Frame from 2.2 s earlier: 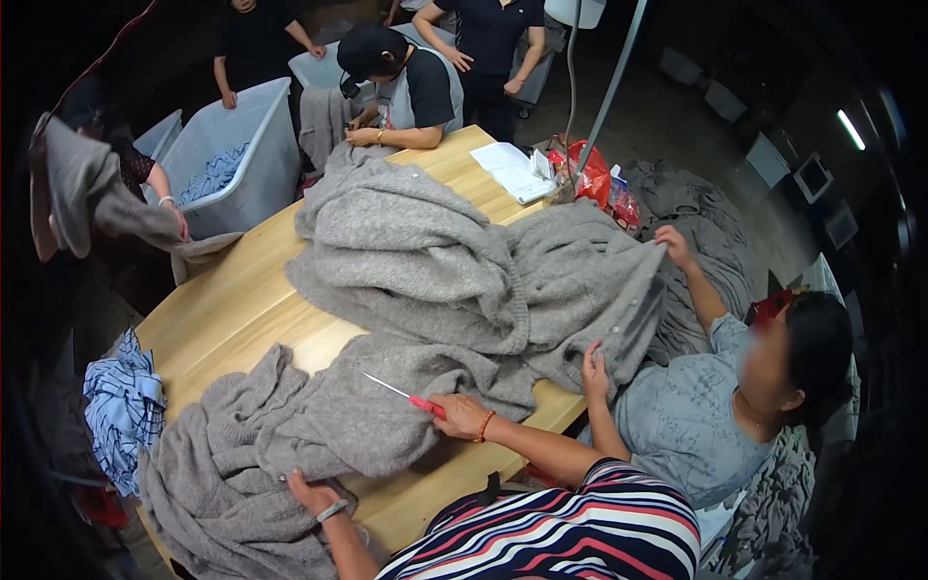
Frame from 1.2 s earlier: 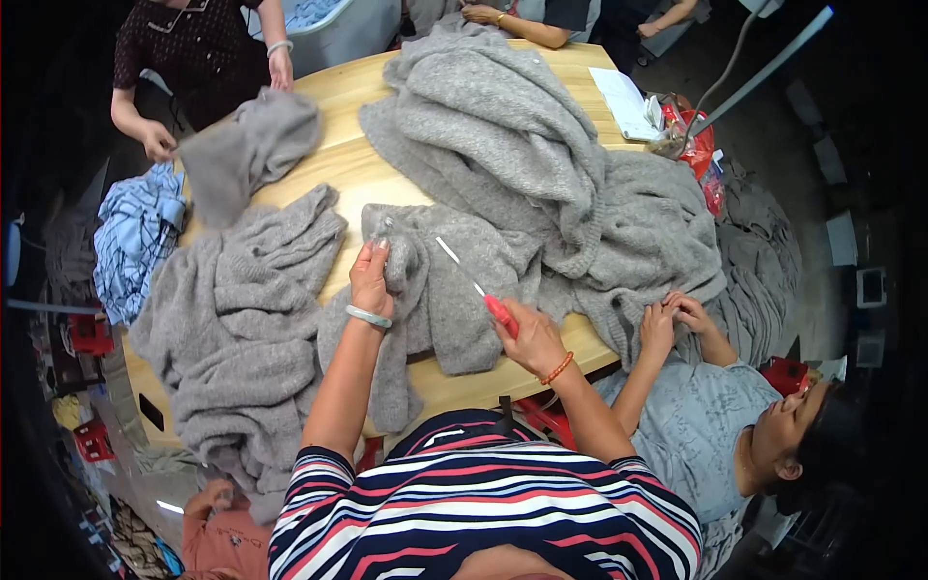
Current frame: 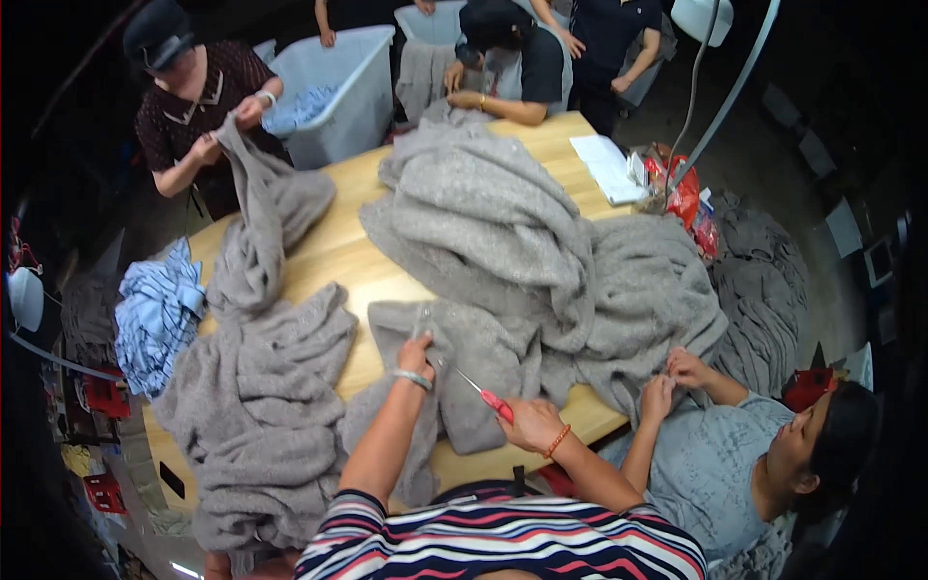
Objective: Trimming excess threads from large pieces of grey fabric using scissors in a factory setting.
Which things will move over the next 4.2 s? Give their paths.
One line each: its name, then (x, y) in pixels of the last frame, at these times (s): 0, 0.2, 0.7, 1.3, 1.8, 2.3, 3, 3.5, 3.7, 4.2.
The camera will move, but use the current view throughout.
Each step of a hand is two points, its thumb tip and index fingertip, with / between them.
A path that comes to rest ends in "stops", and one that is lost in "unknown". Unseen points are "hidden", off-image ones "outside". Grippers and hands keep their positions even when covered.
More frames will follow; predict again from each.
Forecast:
red-handled scissors: (484, 394) (483, 366) (499, 410) (481, 420) (492, 409) (494, 398) (500, 455) (625, 385) (625, 370) (616, 378)
grey knit cardigan: (452, 374) (452, 368) (448, 373) (446, 380) (453, 379) (445, 376) (494, 389) (600, 358) (607, 344) (607, 344)
left hand: (429, 331)/(430, 326) (431, 331)/(435, 327) (436, 369)/(411, 353) (413, 371)/(417, 370) (443, 354)/(412, 330) (428, 346)/(409, 330) (465, 371)/(470, 357) (607, 340)/(620, 287) (542, 315)/(561, 259) (476, 321)/(469, 290)
right hand: (497, 415)/(504, 406) (501, 398)/(508, 395) (514, 431)/(518, 421) (498, 449)/(504, 442) (512, 431)/(511, 419) (511, 425)/(512, 414) (515, 475)/(514, 459) (616, 386)/(632, 372) (615, 394)/(633, 374) (613, 401)/(623, 379)

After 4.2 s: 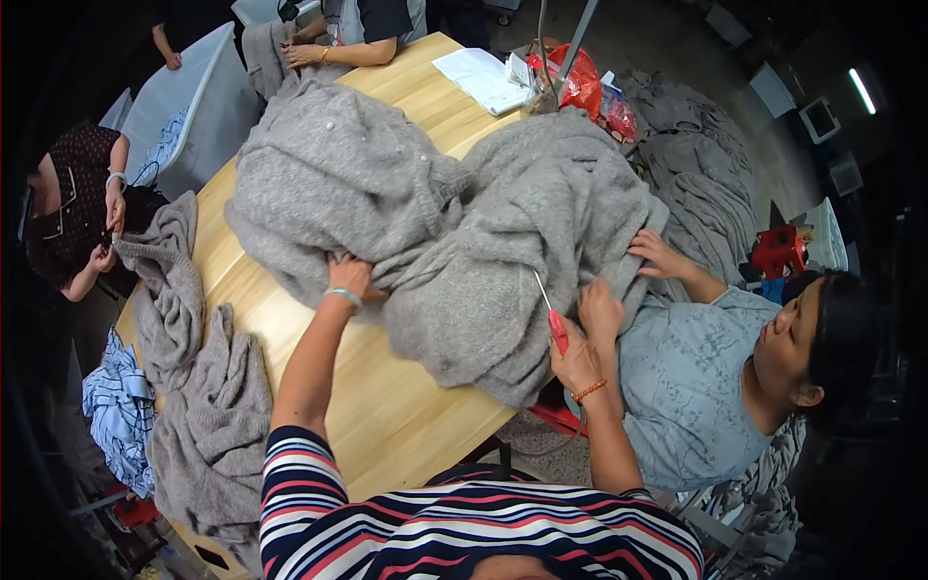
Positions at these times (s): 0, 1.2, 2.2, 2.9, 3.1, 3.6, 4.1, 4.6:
red-handled scissors: (551, 312) (566, 330) (431, 361) (440, 405) (440, 427) (437, 420) (454, 375) (457, 377)
grey knit cardigan: (496, 290) (520, 265) (529, 277) stops
grey knit cardigan: (336, 167) (276, 266) (302, 321) (301, 316) (301, 316) (297, 327) (268, 321) (238, 358)
pile of grey knit cardigans: (348, 217) (342, 237) (377, 312) (316, 370) stops
left hand: (386, 296)/(369, 265) (494, 274)/(483, 234) (357, 325)/(341, 291) (369, 349)/(348, 316) (373, 387)/(357, 358) (352, 392)/(339, 369) (198, 374)/(198, 364) (228, 411)/(203, 404)
right hand: (556, 339)/(561, 311) (564, 357)/(566, 331) (456, 388)/(446, 362) (470, 426)/(462, 405) (472, 438)/(467, 424) (467, 434)/(454, 417) (478, 398)/(464, 376) (477, 402)/(463, 380)

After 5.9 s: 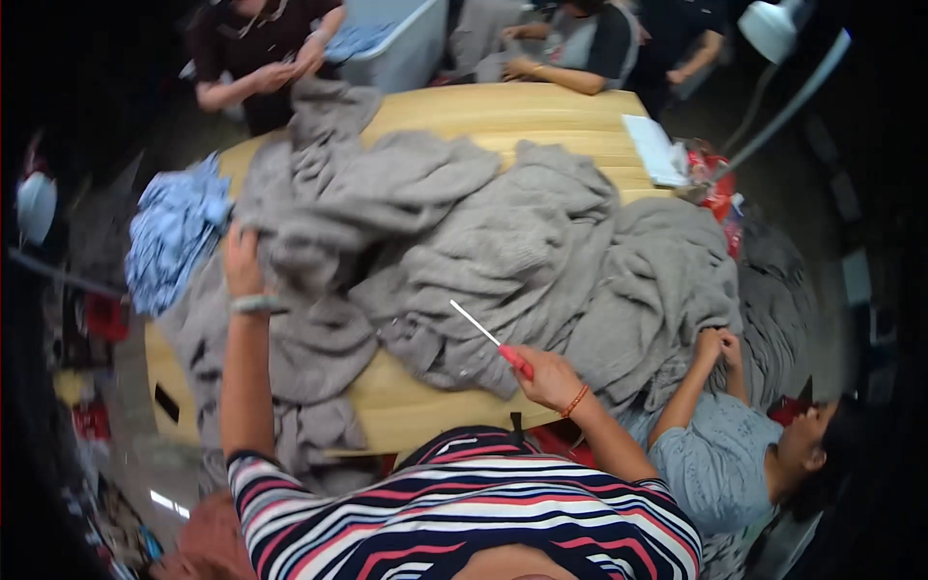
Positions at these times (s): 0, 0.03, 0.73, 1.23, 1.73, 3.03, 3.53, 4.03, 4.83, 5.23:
red-handled scissors: (499, 345) (493, 345) (477, 263) (547, 246) (540, 320) (520, 325) (558, 309) (527, 319) (506, 381) (499, 389)
grey knit cardigan: (355, 196) (335, 201) (291, 274) (380, 275) (415, 261) (392, 239) (388, 246) (414, 234) (394, 266) (393, 262)
left hand: (256, 253)/(256, 242) (245, 238)/(249, 224) (280, 320)/(305, 295) (437, 370)/(438, 374) (417, 350)/(416, 341) (450, 287)/(446, 290) (479, 237)/(478, 240) (438, 253)/(439, 252) (423, 320)/(423, 313) (420, 325)/(422, 317)
right hand: (512, 368)/(506, 348) (508, 368)/(501, 349) (476, 288)/(467, 269) (554, 266)/(549, 251) (556, 346)/(554, 330) (536, 359)/(526, 334) (557, 340)/(551, 318) (541, 355)/(539, 336) (531, 397)/(526, 381) (527, 400)/(522, 387)

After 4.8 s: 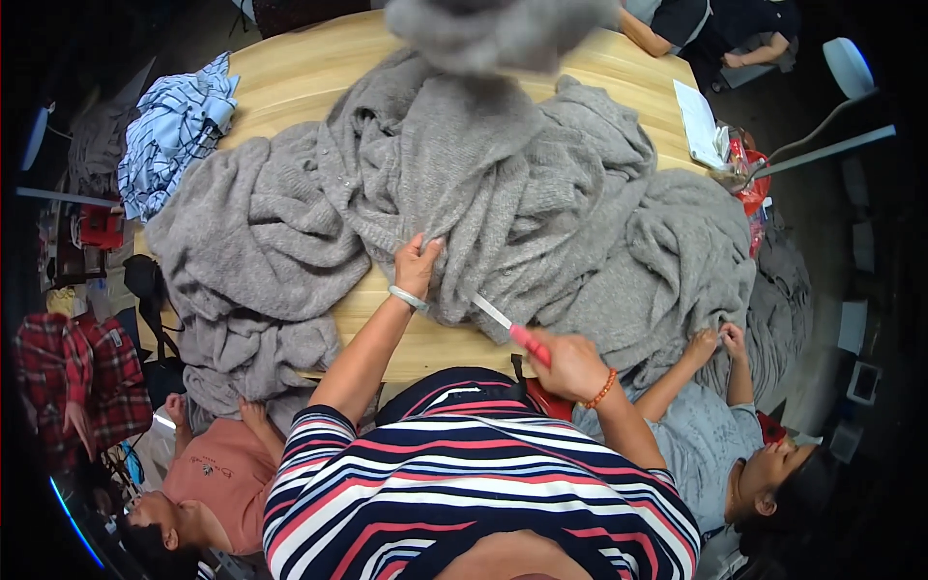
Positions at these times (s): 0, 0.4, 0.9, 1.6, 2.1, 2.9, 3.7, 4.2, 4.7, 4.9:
red-handled scissors: (512, 328) (503, 335) (497, 319) (511, 281) (514, 273) hidden (678, 320) (582, 272) (589, 299) (585, 286)
grey knit cardigan: (420, 174) (418, 171) (417, 164) (405, 156) (320, 141) (722, 375) (686, 230) stops
grey knit cardigan: (493, 32) (493, 32) (493, 32) (493, 32) (493, 32) (493, 32) (493, 32) (493, 32) (493, 32) (498, 92)
left hand: (438, 238)/(440, 230) (433, 243)/(437, 234) (422, 243)/(422, 235) (383, 211)/(381, 208) (163, 188)/(164, 145) (794, 369)/(808, 330) (513, 206)/(518, 189) (478, 270)/(482, 225) (478, 212)/(460, 172) (512, 165)/(491, 129)
right hand: (532, 353)/(532, 333) (528, 355)/(526, 339) (522, 346)/(517, 327) (525, 312)/(521, 289) (531, 314)/(531, 295) (618, 338)/(635, 319) (654, 336)/(663, 321) (579, 308)/(583, 281) (574, 326)/(580, 309) (575, 319)/(579, 296)

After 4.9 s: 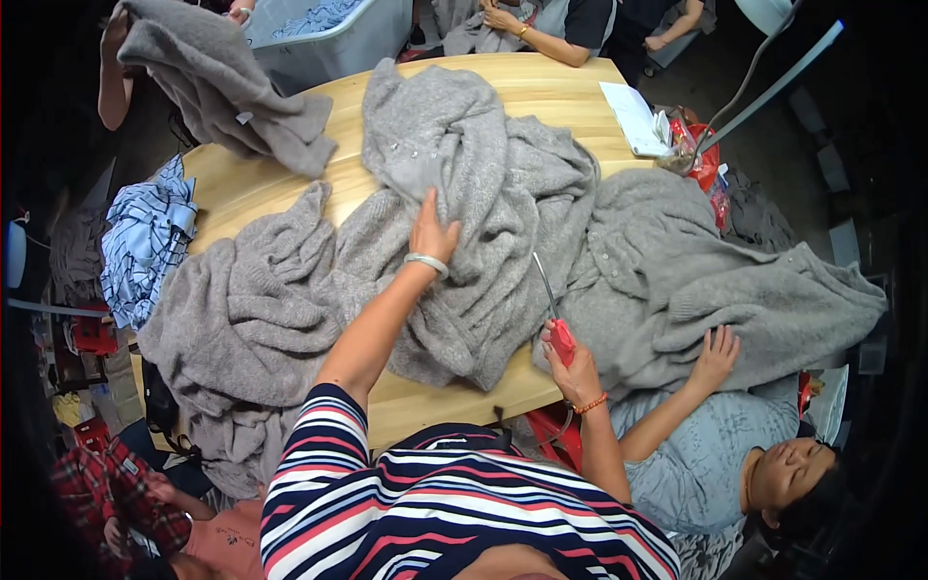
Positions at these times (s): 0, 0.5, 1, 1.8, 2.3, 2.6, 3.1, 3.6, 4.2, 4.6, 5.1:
red-handled scissors: (554, 316) (554, 320) (510, 350) (479, 310) (467, 292) (461, 292) (457, 297) (454, 290) (455, 289) (471, 241) (465, 227)
grey knit cardigan: (432, 152) (432, 227) (434, 236) (435, 232) (428, 225) (433, 227) (434, 226) (434, 223) (434, 223) (441, 215) (488, 200)
left hand: (459, 220)/(433, 190) (410, 396)/(417, 373) (455, 302)/(443, 260) (412, 245)/(403, 231) (415, 246)/(413, 240) (411, 247)/(411, 242) (395, 244)/(390, 235) (404, 242)/(402, 236) (407, 244)/(406, 239) (419, 246)/(417, 238) (451, 255)/(449, 248)
right hand: (551, 350)/(552, 327) (552, 351)/(553, 328) (523, 378)/(522, 354) (495, 334)/(493, 314) (485, 324)/(486, 309) (484, 322)/(488, 312) (481, 328)/(481, 312) (480, 321)/(479, 305) (478, 318)/(481, 305) (473, 279)/(475, 264) (465, 268)/(462, 251)

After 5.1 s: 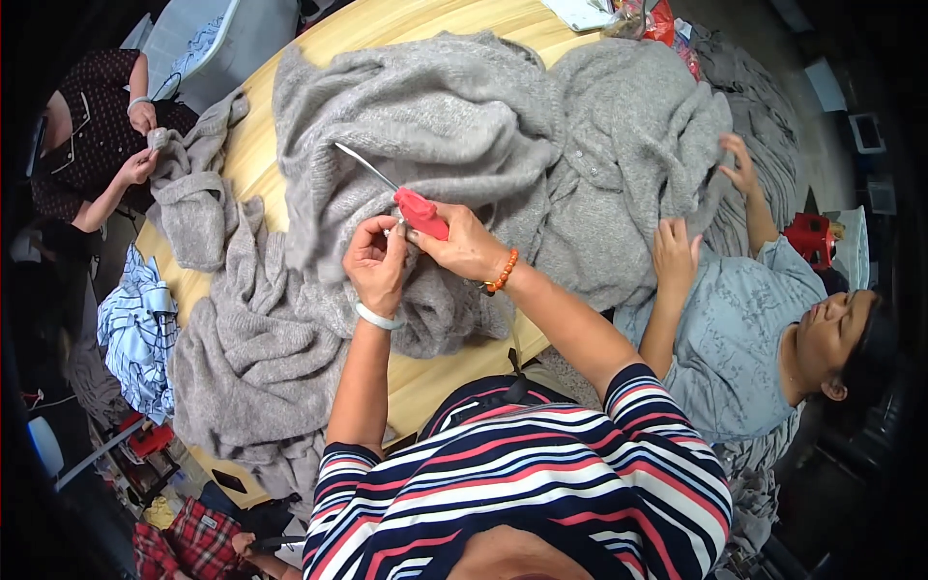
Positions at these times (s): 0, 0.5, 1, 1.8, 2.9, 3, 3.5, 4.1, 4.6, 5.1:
red-handled scissors: (397, 191) (393, 203) (397, 201) (472, 244) (488, 281) (488, 280) (499, 279) (490, 274) (487, 289) (492, 299)
grey knit cardigan: (406, 152) (405, 152) (402, 155) (400, 163) (413, 166) (413, 165) (400, 167) (374, 183) (369, 190) (365, 198)
left hand: (396, 227)/(391, 221) (394, 231)/(389, 226) (398, 231)/(393, 222) (400, 238)/(396, 230) (391, 245)/(380, 223) (391, 245)/(380, 223) (406, 247)/(401, 220) (386, 253)/(376, 230) (374, 246)/(369, 230) (341, 268)/(327, 254)
right hand: (415, 236)/(406, 218) (412, 242)/(405, 227) (413, 242)/(406, 230) (491, 270)/(481, 247) (516, 307)/(510, 289) (517, 306)/(510, 288) (524, 309)/(518, 289) (519, 308)/(521, 292) (517, 317)/(509, 300) (515, 327)/(506, 309)

